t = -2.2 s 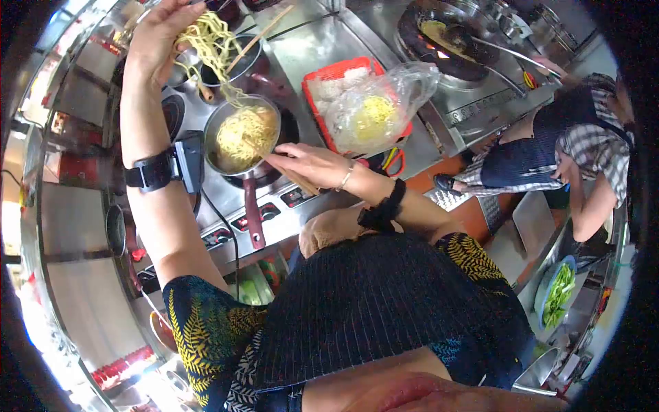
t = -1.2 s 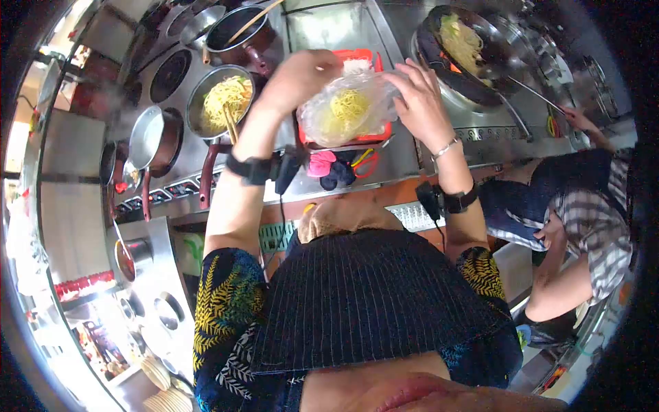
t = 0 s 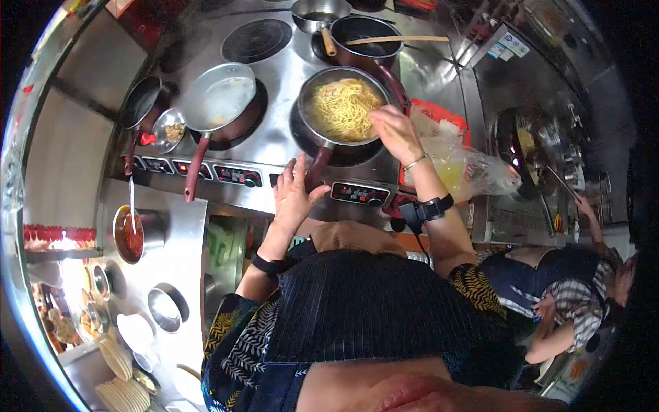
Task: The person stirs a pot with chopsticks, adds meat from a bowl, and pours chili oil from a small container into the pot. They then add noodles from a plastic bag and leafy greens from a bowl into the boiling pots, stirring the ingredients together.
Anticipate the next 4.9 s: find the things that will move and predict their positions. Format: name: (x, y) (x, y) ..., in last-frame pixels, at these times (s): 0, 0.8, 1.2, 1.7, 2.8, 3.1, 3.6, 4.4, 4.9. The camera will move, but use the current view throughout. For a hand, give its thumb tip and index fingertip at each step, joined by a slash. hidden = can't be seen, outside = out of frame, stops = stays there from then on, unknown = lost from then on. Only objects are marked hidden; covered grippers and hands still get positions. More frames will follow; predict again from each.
pair of long wooden chopsticks: hidden (413, 136) (402, 132) (405, 130) (409, 138) (385, 139) (394, 150) (420, 148) (419, 135)
right hand: (377, 119)/(375, 116) (399, 130)/(394, 128) (394, 132)/(390, 126) (405, 123)/(396, 124) (397, 129)/(392, 129) (377, 137)/(375, 132) (387, 139)/(389, 140) (405, 135)/(403, 141) (403, 127)/(399, 128)

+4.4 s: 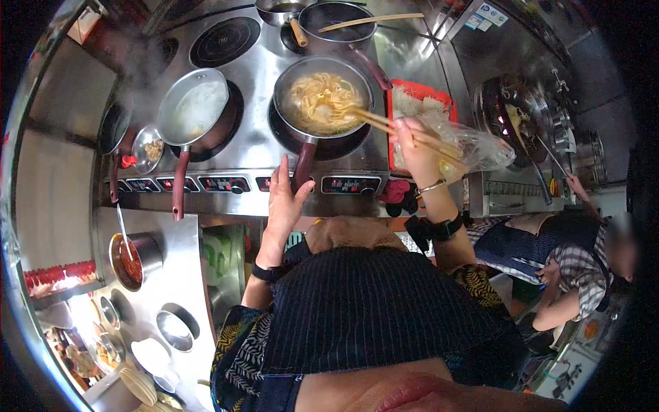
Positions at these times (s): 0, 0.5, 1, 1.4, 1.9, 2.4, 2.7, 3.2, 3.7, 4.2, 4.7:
pair of long wooden chopsticks: (408, 135) (407, 122) (369, 117) (407, 91) (388, 111) (395, 91) (328, 57) (205, 99) (217, 131) (234, 136) (234, 136)
clear plastic bag of noodles: (463, 148) (463, 148) (463, 148) (463, 148) (463, 148) (463, 148) (463, 148) (463, 148) (463, 148) (463, 148) (481, 169)
left hand: (313, 184)/(283, 155) (313, 184)/(286, 155) (313, 185)/(284, 155) (303, 186)/(273, 157) (303, 186)/(273, 154) (298, 186)/(269, 156) (227, 186)/(209, 171) (168, 205)/(155, 202) (174, 205)/(162, 200) (156, 115)/(153, 103) (494, 198)/(504, 179)
right hand: (390, 122)/(388, 128) (387, 115)/(383, 116) (365, 110)/(360, 110) (389, 82)/(385, 85) (370, 99)/(363, 103) (386, 73)/(379, 80) (325, 36)/(320, 42) (189, 105)/(190, 105) (208, 134)/(206, 133) (362, 118)/(359, 98) (490, 167)/(499, 155)

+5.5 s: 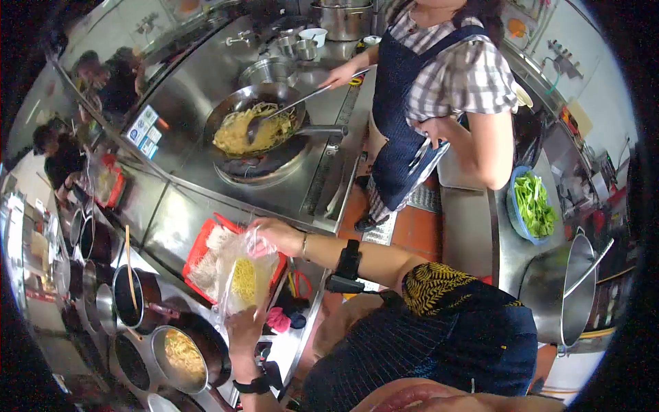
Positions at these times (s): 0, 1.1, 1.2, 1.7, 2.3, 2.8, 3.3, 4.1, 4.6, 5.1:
clear plastic bag of noodles: (247, 274) (247, 280) (246, 277) (251, 267) (230, 264) (245, 265) (242, 270) stops
handful of leafy greens: hidden hidden hidden hidden hidden hidden hidden (541, 189) (560, 195) (547, 194)
left hand: (263, 314)/(253, 309) (260, 292)/(248, 273) (267, 279)/(248, 261) (265, 265)/(252, 250) (245, 273)/(227, 252) (267, 278)/(266, 273) (333, 262)/(334, 258) (405, 247)/(403, 241) (494, 220)/(494, 216) (549, 197)/(545, 197)
right hand: (252, 234)/(246, 233) (256, 247)/(244, 248) (257, 249)/(243, 248) (261, 231)/(249, 229) (249, 237)/(231, 225) (402, 260)/(399, 255) (507, 222)/(505, 218) (545, 190)/(547, 191) (559, 194)/(560, 191) (539, 202)/(542, 201)

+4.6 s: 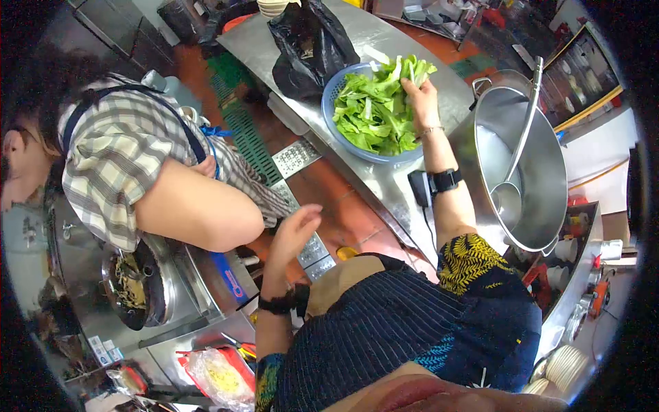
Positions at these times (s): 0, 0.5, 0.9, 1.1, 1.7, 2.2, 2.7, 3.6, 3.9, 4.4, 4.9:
handful of leafy greens: (410, 74) (382, 97) (358, 104) (353, 128) (297, 244) (258, 411) outside outside outside outside outside
left hand: (317, 220)/(318, 207) (385, 105)/(383, 103) (358, 105)/(359, 104) (362, 127)/(365, 122) (298, 241)/(300, 230) (256, 392)/(253, 381) outside outside outside outside outside
right hand: (402, 81)/(402, 75) (376, 122)/(380, 115) (404, 115)/(397, 94) (401, 98)/(398, 92) (308, 222)/(306, 220) (217, 336)/(203, 329) (212, 394)/(208, 391) outside outside outside outside

